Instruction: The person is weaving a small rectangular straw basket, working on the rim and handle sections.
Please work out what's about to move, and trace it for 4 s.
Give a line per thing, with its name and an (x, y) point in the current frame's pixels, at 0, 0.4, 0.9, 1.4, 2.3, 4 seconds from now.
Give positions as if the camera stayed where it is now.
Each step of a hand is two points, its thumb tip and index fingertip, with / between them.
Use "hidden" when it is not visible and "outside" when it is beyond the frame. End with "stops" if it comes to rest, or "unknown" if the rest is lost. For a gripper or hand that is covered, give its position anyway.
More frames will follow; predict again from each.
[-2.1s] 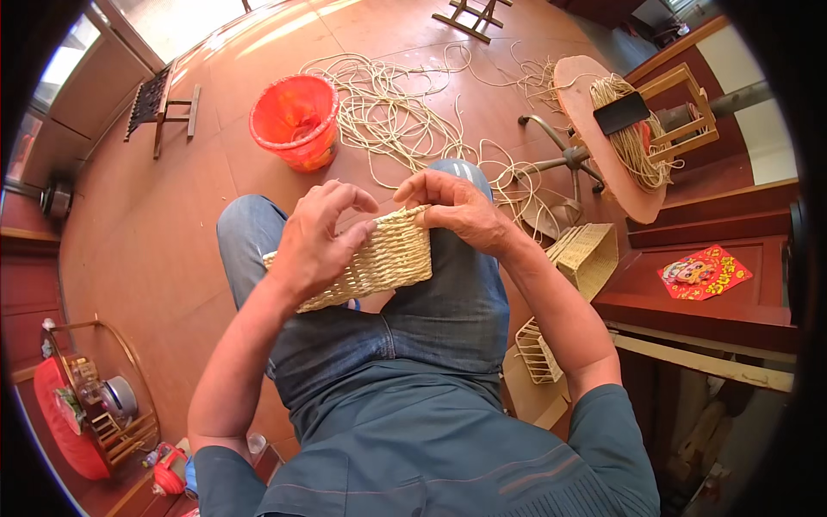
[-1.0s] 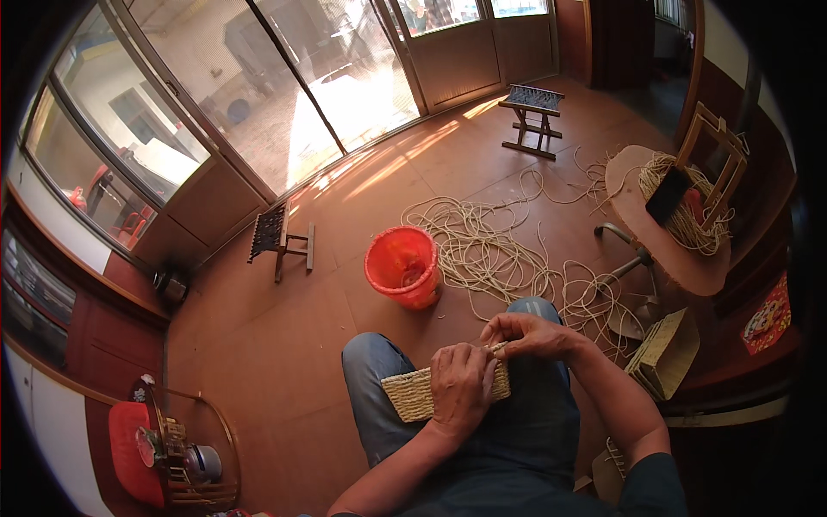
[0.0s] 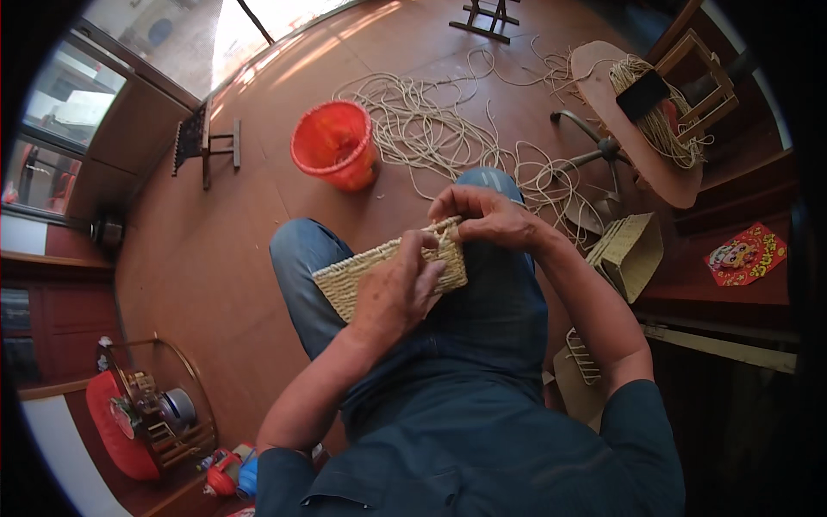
small rectangular straw basket: (375, 268) (390, 272) (403, 274) (408, 271) (390, 279) (394, 279)
twisted straw weaving strand: (437, 229) (435, 231) (418, 246) (419, 261) (306, 240) (293, 226)
left hand: (440, 266)/(430, 248) (424, 290)/(418, 242) (375, 310)/(376, 254) (390, 282)/(384, 279) (263, 262)/(274, 274) (241, 236)/(256, 243)
right hand: (453, 238)/(433, 218) (446, 247)/(433, 202) (457, 246)/(452, 189) (462, 230)/(447, 205) (437, 238)/(423, 221) (444, 235)/(434, 229)

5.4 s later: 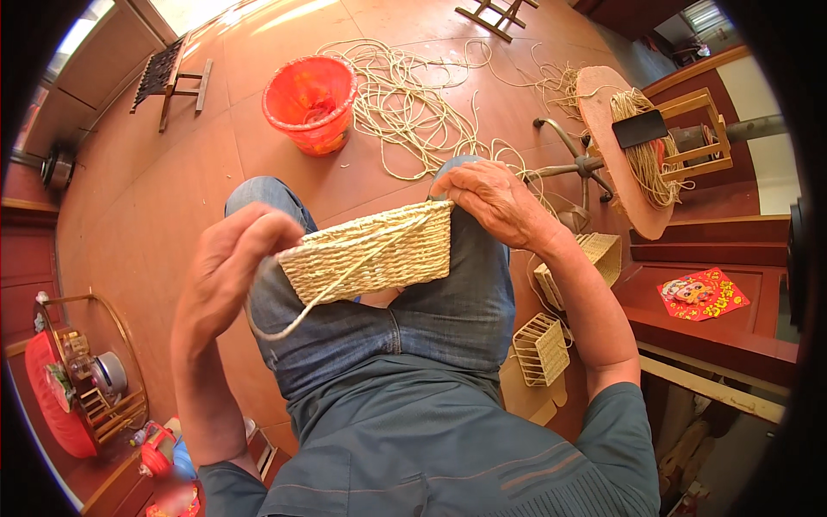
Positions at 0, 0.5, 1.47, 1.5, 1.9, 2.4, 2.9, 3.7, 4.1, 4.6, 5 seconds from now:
small rectangular straw basket: (370, 252) (379, 256) (369, 253) (369, 253) (367, 254) (374, 257) (389, 248) (344, 259) (381, 247) (364, 259) (354, 260)
twisted straw weaving strand: (304, 314) (472, 147) (375, 139) (376, 145) (373, 150) (368, 198) (371, 188) (379, 212) (386, 220) (323, 217) (303, 220)
left hand: (275, 224)/(292, 250) (446, 196)/(422, 209) (353, 154)/(359, 169) (356, 159)/(362, 173) (354, 165)/(358, 182) (315, 181)/(310, 175) (386, 238)/(387, 223) (425, 243)/(428, 231) (365, 238)/(355, 232) (311, 255)/(302, 256) (289, 250)/(281, 248)
right hand: (456, 194)/(446, 190) (530, 101)/(525, 97) (500, 157)/(487, 150) (486, 171)/(472, 162) (426, 213)/(407, 199) (426, 224)/(394, 205) (424, 223)/(388, 206) (430, 225)/(419, 209) (422, 220)/(411, 190) (395, 229)/(393, 210) (386, 229)/(385, 210)

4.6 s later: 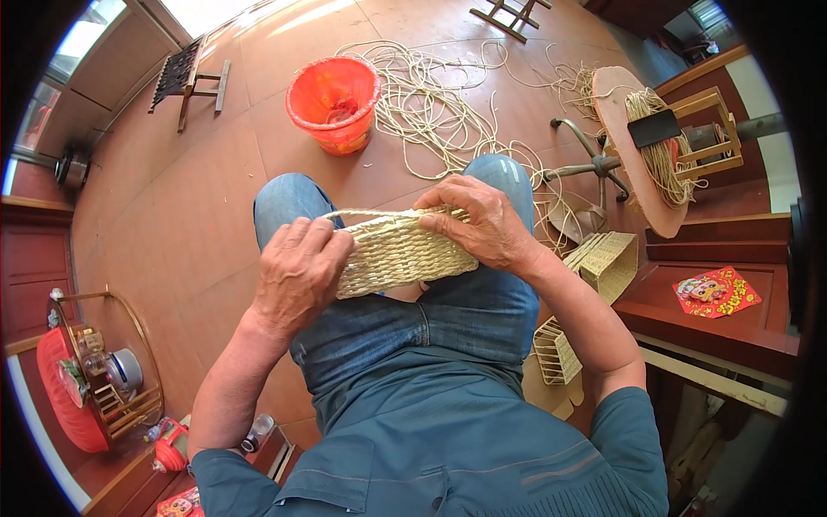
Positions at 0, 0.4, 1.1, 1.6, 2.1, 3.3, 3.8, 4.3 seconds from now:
small rectangular straw basket: (394, 253) (385, 254) (385, 252) (409, 257) (411, 259) (388, 262) stops
twisted straw weaving strand: (355, 212) (335, 214) (353, 206) (371, 173) (372, 170) (375, 199) (382, 212) (389, 203)
left hand: (343, 249)/(334, 249) (322, 244)/(314, 241) (341, 236)/(338, 225) (392, 241)/(393, 229) (387, 235)/(382, 216) (418, 238)/(434, 225) (430, 242)/(436, 229) (424, 243)/(434, 236)
right hand: (425, 223)/(423, 206) (417, 223)/(416, 206) (418, 216)/(414, 204) (414, 215)/(418, 197) (419, 222)/(425, 203) (433, 249)/(441, 230) stops

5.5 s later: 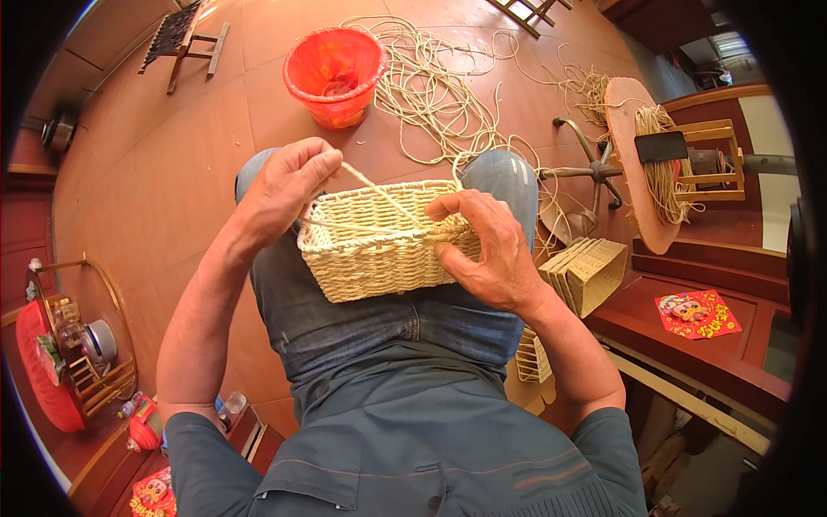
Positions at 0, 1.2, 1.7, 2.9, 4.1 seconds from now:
twisted straw weaving strand: (362, 178) (333, 147) (372, 129) (321, 200) (296, 215)
left hand: (337, 154)/(328, 174) (315, 121)/(313, 117) (368, 89)/(368, 83) (297, 173)/(298, 163) (379, 270)/(387, 256)
right hand: (450, 247)/(441, 211) (415, 247)/(411, 223) (404, 227)/(408, 226) (414, 239)/(412, 229) (409, 245)/(387, 212)

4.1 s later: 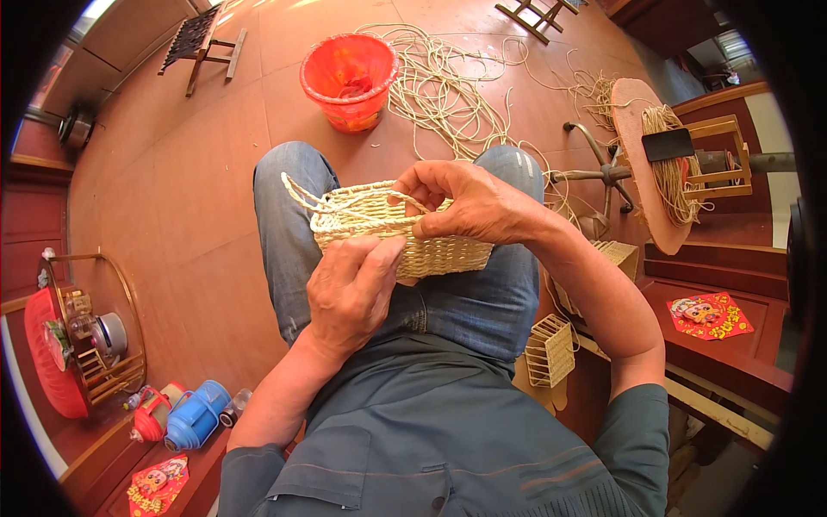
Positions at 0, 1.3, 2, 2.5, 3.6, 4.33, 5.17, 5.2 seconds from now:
small rectangular straw basket: (401, 233) (408, 235) (399, 222) (392, 234) (392, 232) (390, 233) (381, 234) (380, 234)
twisted straw weaving strand: (310, 200) (327, 142) (378, 167) (348, 257) (342, 253) (345, 272) (227, 185) (227, 185)
left hand: (389, 256)/(396, 241) (394, 241)/(397, 226) (423, 256)/(428, 223) (314, 265)/(308, 236) (352, 258)/(339, 246) (330, 254)/(334, 253) (173, 199)/(193, 195) (172, 198)/(193, 195)
right hand: (417, 231)/(398, 201) (426, 236)/(401, 209) (423, 238)/(409, 197) (425, 245)/(402, 183) (426, 253)/(405, 194) (416, 254)/(402, 210) (391, 236)/(383, 209) (391, 235)/(383, 210)

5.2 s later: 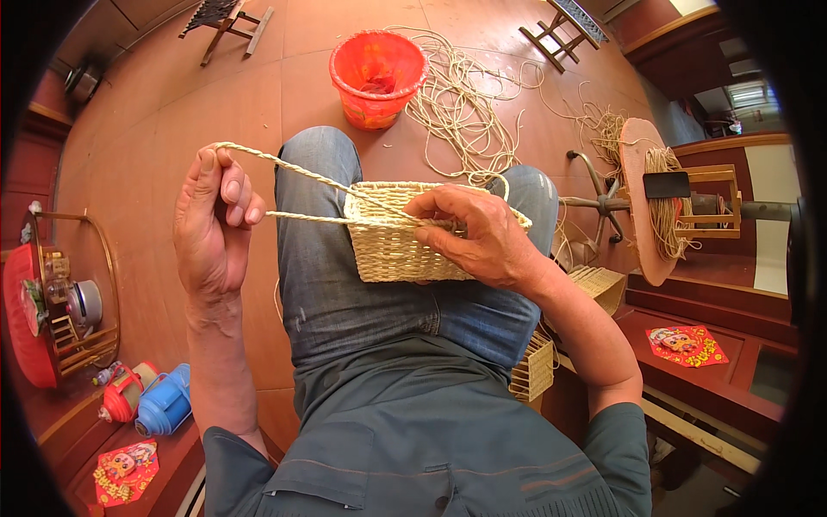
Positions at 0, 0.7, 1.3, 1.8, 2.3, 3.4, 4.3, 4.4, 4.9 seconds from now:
small rectangular straw basket: (411, 233) (411, 236) (410, 236) (410, 234) (402, 235) (412, 247) stops
twisted straw weaving strand: (265, 155) (259, 140) (257, 191) (306, 292) (383, 269) (364, 133) (358, 130) (358, 126) (370, 145)
left hand: (200, 158)/(226, 158) (366, 247)/(364, 222) (384, 242)/(394, 225) (343, 218)/(352, 205) (354, 222)/(360, 206) (369, 250)/(375, 232) (366, 247)/(377, 235) (367, 247)/(378, 236) (363, 244)/(370, 235)
right hand: (422, 235)/(416, 209) (422, 232)/(417, 207) (421, 229)/(416, 207) (423, 234)/(402, 215) (403, 247)/(399, 215) (397, 239)/(399, 233) (402, 249)/(392, 231) (402, 249)/(391, 233) (414, 251)/(387, 232)

